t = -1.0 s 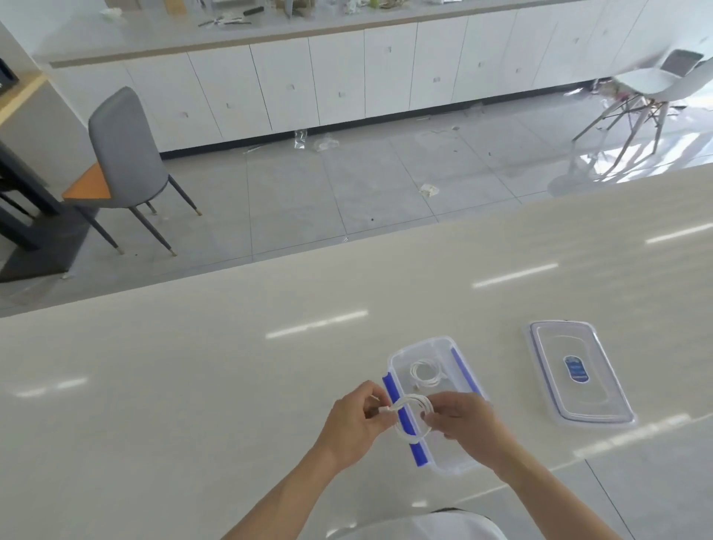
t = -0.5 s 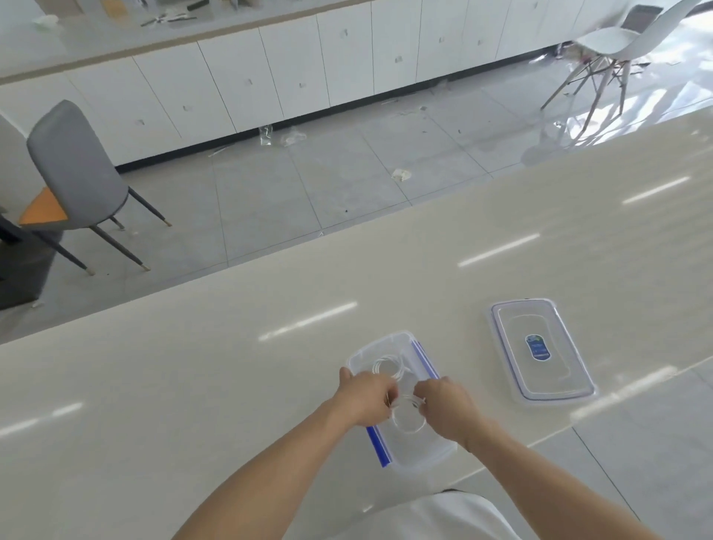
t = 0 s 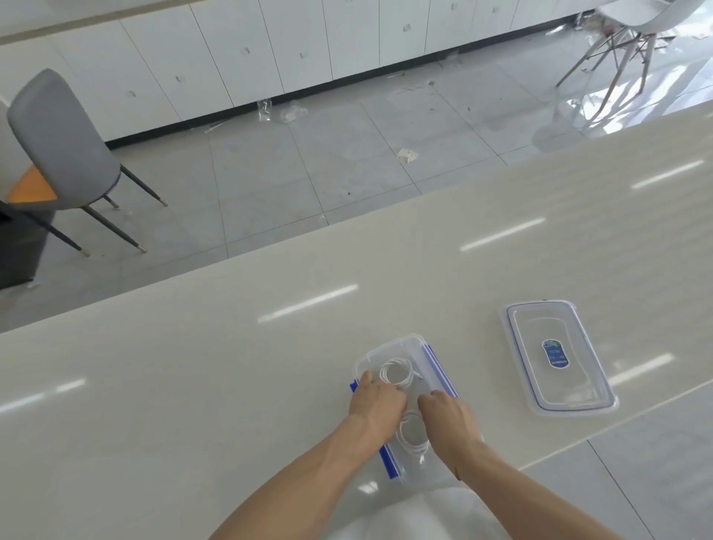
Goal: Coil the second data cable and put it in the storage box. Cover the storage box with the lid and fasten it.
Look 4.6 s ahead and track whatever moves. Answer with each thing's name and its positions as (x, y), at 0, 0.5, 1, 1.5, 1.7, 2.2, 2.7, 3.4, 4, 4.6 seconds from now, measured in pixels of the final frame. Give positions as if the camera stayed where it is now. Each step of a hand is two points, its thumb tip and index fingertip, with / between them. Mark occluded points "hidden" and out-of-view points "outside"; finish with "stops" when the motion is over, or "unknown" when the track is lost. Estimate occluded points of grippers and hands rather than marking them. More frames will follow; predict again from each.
clear lid with blue label: (557, 356) (557, 356) (557, 356) (557, 356) (557, 356) (566, 359) (560, 341) (455, 379) (415, 406) (416, 405)
left hand: (373, 409)/(382, 416) (381, 404)/(387, 402) (431, 409)/(428, 395) (527, 387)/(506, 362) (524, 370)/(492, 348) (565, 369)/(525, 354) (526, 339)/(503, 326) (422, 387)/(396, 372) (389, 416)/(362, 401) (384, 409)/(360, 396)
right hand: (444, 424)/(431, 424) (441, 423)/(429, 421) (484, 426)/(484, 411) (616, 417)/(627, 394) (618, 400)/(634, 376) (594, 377)/(596, 358) (595, 348)/(596, 338) (477, 369)/(470, 344) (441, 393)/(435, 362) (440, 388)/(436, 358)

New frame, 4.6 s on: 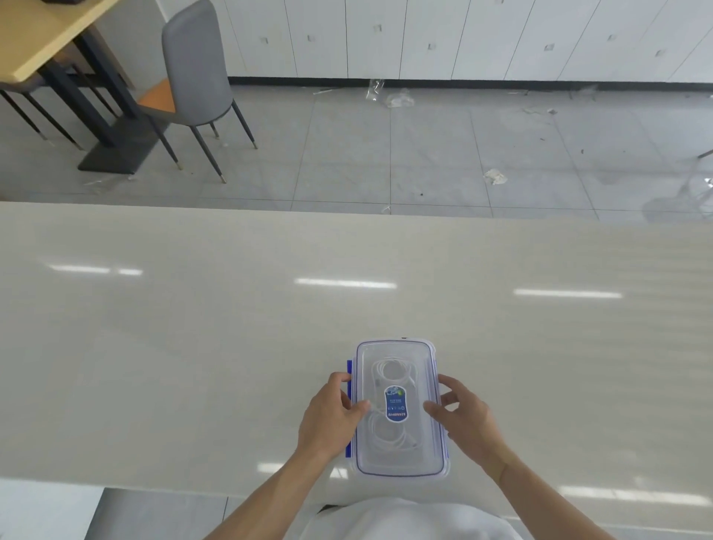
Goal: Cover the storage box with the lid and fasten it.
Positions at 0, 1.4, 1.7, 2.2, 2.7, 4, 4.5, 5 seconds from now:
clear lid with blue label: (397, 406) (396, 401) (395, 397) (392, 392) (394, 394) (394, 395) (394, 393) (372, 390)
clear storage box with blue latches: (396, 412) (394, 407) (393, 403) (391, 397) (393, 398) (393, 399) (393, 398) (373, 396)
left hand: (366, 396)/(350, 376) (370, 391)/(361, 392) (363, 379)/(355, 383) (362, 390)/(386, 343) (424, 420)/(425, 363) (412, 411)/(412, 366) (367, 429)/(345, 427) (331, 370)/(319, 363)
right hand: (426, 402)/(435, 375) (386, 400)/(397, 360) (384, 395)/(397, 360) (423, 389)/(452, 368) (419, 404)/(441, 390) (420, 402)/(441, 372) (415, 348)/(416, 331) (421, 391)/(436, 384)

